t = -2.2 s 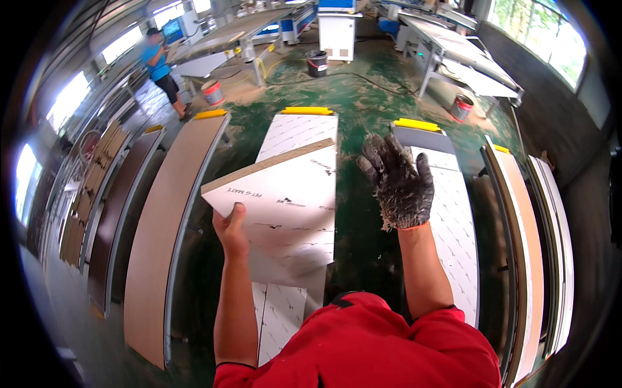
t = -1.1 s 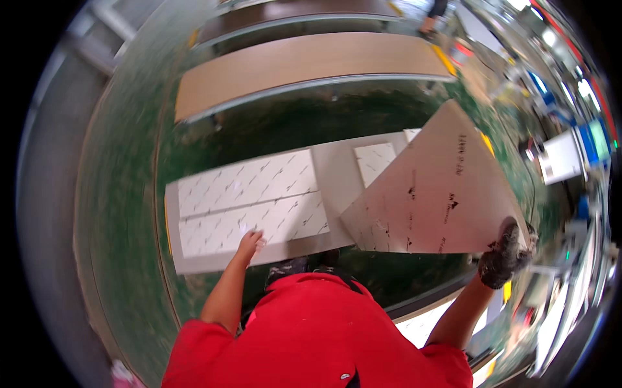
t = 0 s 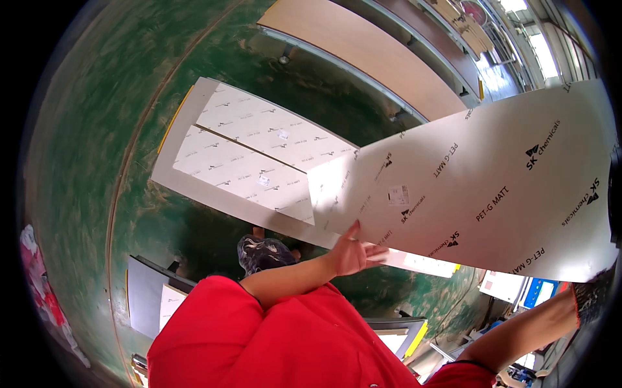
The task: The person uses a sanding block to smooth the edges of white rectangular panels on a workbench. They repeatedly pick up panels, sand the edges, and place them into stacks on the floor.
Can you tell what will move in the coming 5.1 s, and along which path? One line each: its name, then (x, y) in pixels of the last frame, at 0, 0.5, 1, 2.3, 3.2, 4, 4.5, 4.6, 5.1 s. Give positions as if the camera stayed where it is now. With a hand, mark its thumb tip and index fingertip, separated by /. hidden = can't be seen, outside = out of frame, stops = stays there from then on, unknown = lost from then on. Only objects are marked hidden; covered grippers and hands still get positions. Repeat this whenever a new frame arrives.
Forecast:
long white panel: (457, 189) (333, 160) (269, 187) (271, 187) (271, 187) hidden hidden hidden hidden
left hand: (360, 222)/(383, 234) (256, 161)/(259, 160) (223, 178)/(221, 180) (231, 205)/(228, 212) (281, 202)/(275, 200) (410, 266)/(404, 262) (438, 275)/(432, 272) (447, 275)/(441, 273) (466, 271)/(459, 268)

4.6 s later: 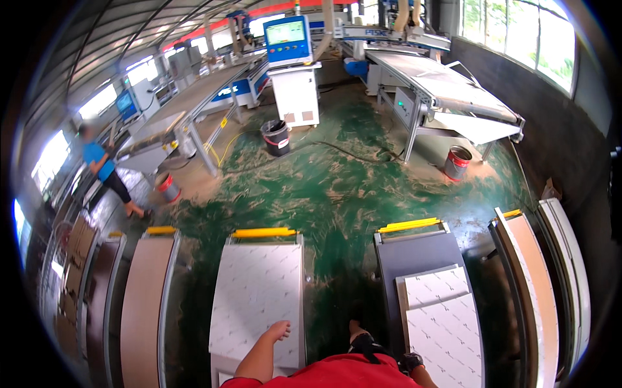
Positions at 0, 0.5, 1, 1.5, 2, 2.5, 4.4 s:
left hand: (288, 322)/(290, 326) (275, 267)/(277, 276) (314, 185)/(314, 193) (317, 162)/(316, 168) (355, 135)/(354, 139) (374, 128)/(374, 131) (389, 144)/(386, 148)
right hand: (402, 358)/(400, 361) (393, 248)/(393, 250) (394, 229)/(394, 231) (395, 182)/(394, 184) (409, 173)/(409, 176) (430, 155)/(430, 155) (451, 181)/(454, 182)

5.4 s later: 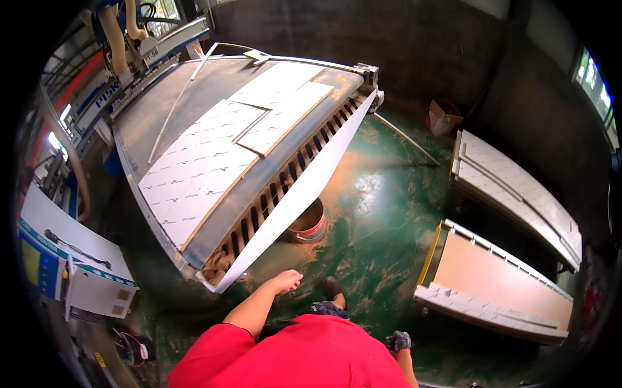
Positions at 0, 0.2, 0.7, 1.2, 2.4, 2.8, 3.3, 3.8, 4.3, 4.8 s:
narrow white panel: (287, 118) (287, 118) (287, 118) (289, 114) (316, 115) (315, 121) (315, 111) (315, 114) (319, 117) (322, 119)
left hand: (301, 276)/(300, 279) (324, 226)/(326, 229) (269, 160)/(256, 163) (268, 157)/(259, 166) (287, 154)/(290, 167) (295, 159)/(288, 165) (300, 150)/(302, 161) (293, 157)/(298, 164) (300, 167)/(306, 173) (301, 167)/(304, 177)
right hand: (395, 333)/(393, 335) (414, 315)/(413, 317) (381, 170)/(383, 172) (323, 94)/(325, 90) (300, 124)/(290, 114) (285, 156)/(272, 159) (305, 121)/(294, 117) (303, 118)/(298, 112) (316, 103)/(311, 98) (325, 92)/(319, 86)

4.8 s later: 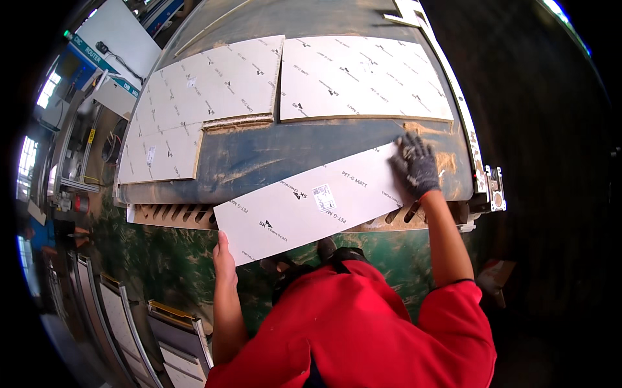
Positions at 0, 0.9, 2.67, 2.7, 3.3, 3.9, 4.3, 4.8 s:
narrow white panel: (316, 203) (319, 205) (329, 200) (329, 200) (339, 191) (317, 194) (318, 190) (338, 187)
left hand: (220, 232)/(232, 230) (225, 238)/(237, 238) (229, 239)/(241, 237) (229, 239)/(241, 237) (246, 231)/(259, 227) (238, 242)/(256, 232) (230, 238)/(256, 229) (252, 235)/(259, 230)
right hand: (395, 157)/(404, 137) (393, 152)/(396, 136) (451, 155)/(460, 139) (447, 154)/(455, 137) (261, 245)/(255, 229) (252, 231)/(236, 215) (264, 219)/(254, 199) (440, 142)/(445, 130)

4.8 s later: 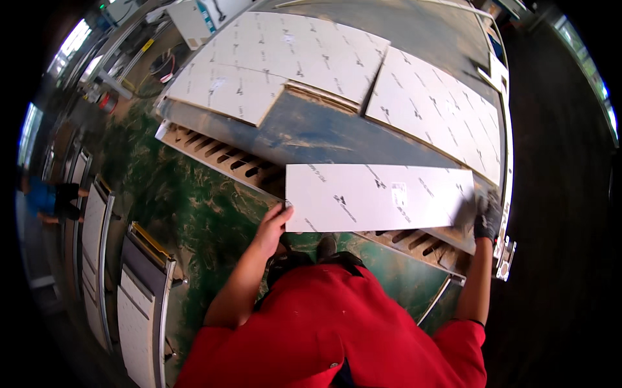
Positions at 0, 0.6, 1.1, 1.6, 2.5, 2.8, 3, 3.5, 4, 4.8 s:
narrow white panel: (384, 198) (384, 198) (397, 181) (404, 178) (415, 177) stops
short white panel: (225, 91) (225, 91) (225, 91) (225, 91) (239, 98) (231, 96) (232, 110) (217, 138) (221, 150) (220, 145)
left hand: (290, 207)/(297, 205) (281, 203)/(293, 205) (301, 176)/(311, 183) (314, 192)/(316, 174) (184, 91)/(175, 88) (182, 92)/(176, 91) (180, 112)/(171, 110) (168, 140)/(168, 141) (160, 168)/(168, 168) (164, 171)/(174, 170)
right hand: (481, 199)/(489, 191) (479, 198)/(476, 195) (477, 207)/(480, 203) (422, 184)/(433, 171) (309, 152)/(323, 133) (264, 128)/(280, 110) (272, 131)/(290, 120) (262, 117)/(276, 94) (171, 151)/(185, 127) (179, 150)/(183, 131)

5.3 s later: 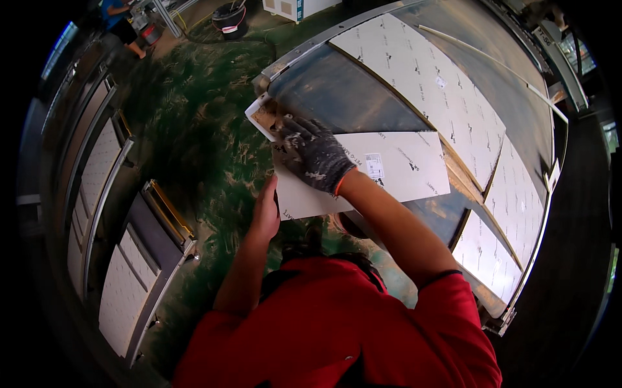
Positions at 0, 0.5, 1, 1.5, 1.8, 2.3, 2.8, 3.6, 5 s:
short white panel: (363, 173) (358, 174) (358, 173) (357, 173) (356, 174) (355, 176) (367, 177) (372, 177) (348, 173)
left hand: (269, 179)/(282, 173) (261, 149)/(289, 159) (285, 146)/(296, 157) (288, 144)/(293, 161) (289, 147)/(294, 163) (285, 139)/(288, 156) (278, 143)/(284, 152) (286, 163)/(298, 162) (235, 167)/(250, 166)
right hand: (286, 159)/(282, 134) (283, 185)/(274, 162) (286, 186)/(279, 170) (292, 222)/(283, 201) (296, 233)/(284, 217) (328, 248)/(319, 239) (312, 228)/(313, 222) (334, 216)/(339, 208) (341, 190)/(350, 161)

